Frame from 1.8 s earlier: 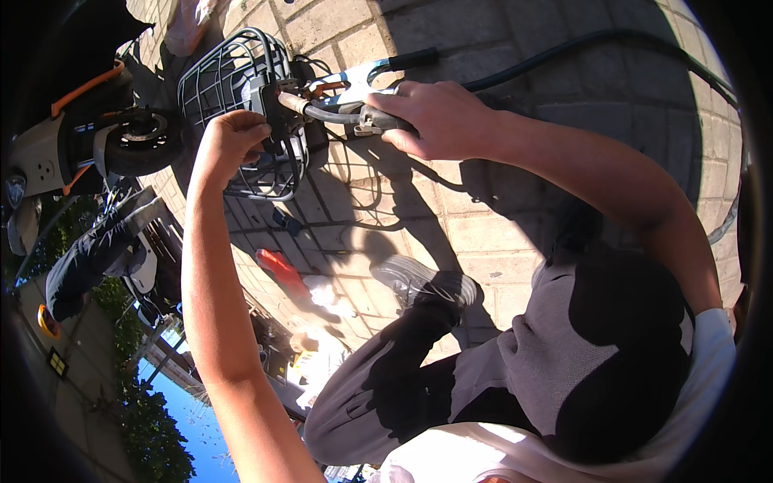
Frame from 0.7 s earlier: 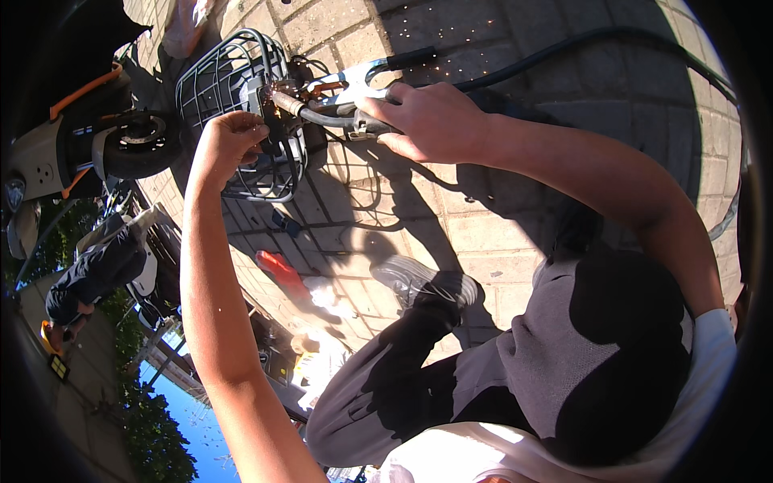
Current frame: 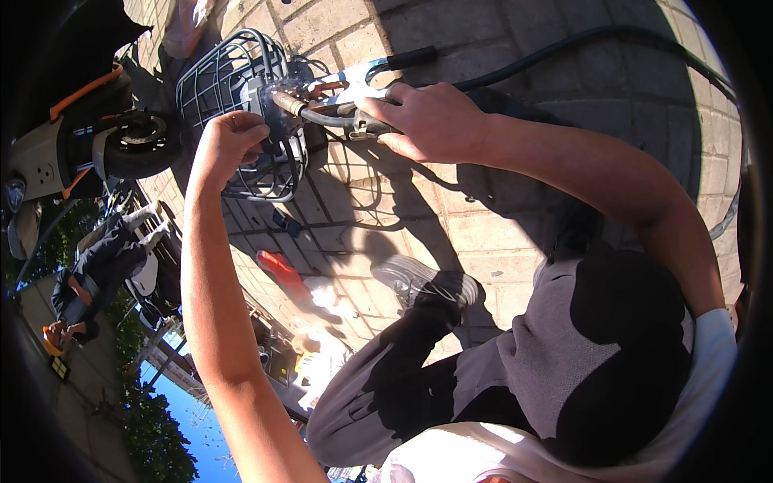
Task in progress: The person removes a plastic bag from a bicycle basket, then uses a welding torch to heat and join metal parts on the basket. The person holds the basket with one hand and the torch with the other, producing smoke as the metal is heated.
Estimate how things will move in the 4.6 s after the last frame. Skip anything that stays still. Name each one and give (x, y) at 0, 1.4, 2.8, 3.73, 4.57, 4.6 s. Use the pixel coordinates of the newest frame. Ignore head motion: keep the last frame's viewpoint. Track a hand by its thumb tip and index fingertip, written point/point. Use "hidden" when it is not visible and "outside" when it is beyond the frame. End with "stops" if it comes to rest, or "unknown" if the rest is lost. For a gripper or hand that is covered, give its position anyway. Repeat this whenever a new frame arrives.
welding torch with black handle: (361, 123) (361, 122) (377, 162) (372, 162) stops
left hand: (265, 128)/(264, 126) (266, 129)/(263, 124) (268, 141)/(264, 136) (333, 170)/(300, 171) (341, 162)/(311, 156) (341, 161)/(311, 156)
right hand: (389, 141)/(371, 103) (388, 137)/(366, 105) (406, 175)/(389, 142) (406, 178)/(376, 141) (397, 167)/(376, 139) (397, 167)/(376, 139)

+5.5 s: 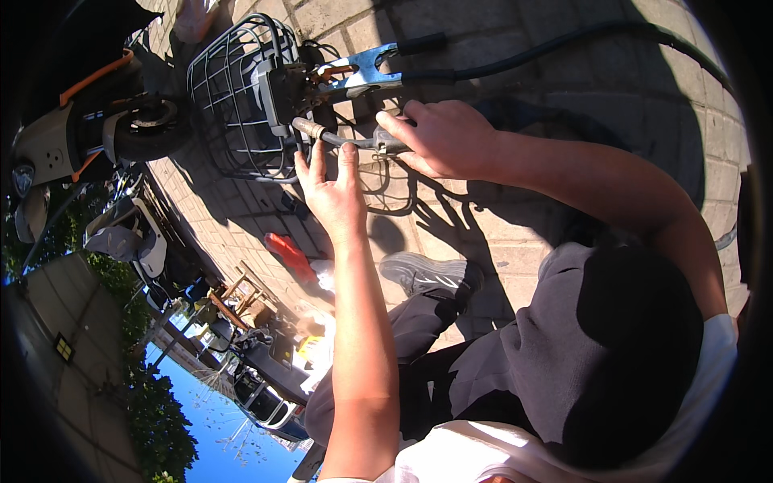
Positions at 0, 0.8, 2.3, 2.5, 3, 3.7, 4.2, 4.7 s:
left hand: (349, 144)/(320, 138) (345, 141)/(320, 137) (362, 143)/(338, 150) (364, 141)/(339, 148) (366, 138)/(340, 146) (366, 141)/(339, 146) (358, 140)/(337, 146) (366, 141)/(339, 148)

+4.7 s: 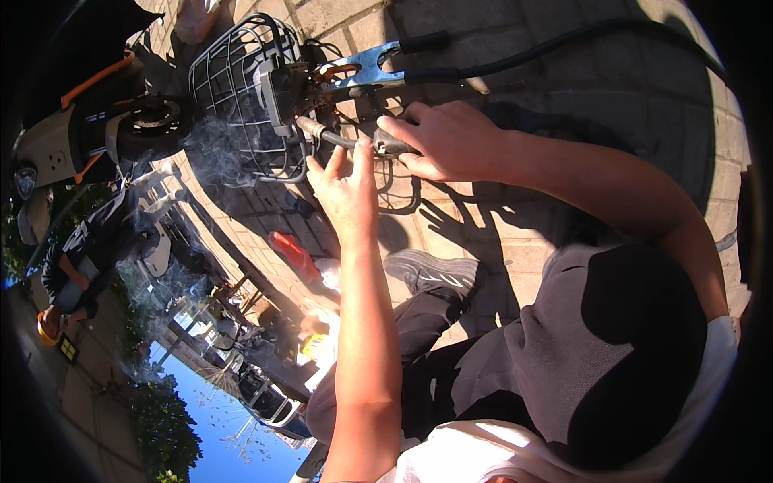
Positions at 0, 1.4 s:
welding torch with black handle: (379, 144) (392, 155)
left hand: (368, 141)/(341, 147) (376, 163)/(363, 160)
right hand: (411, 157)/(396, 122) (422, 171)/(407, 136)

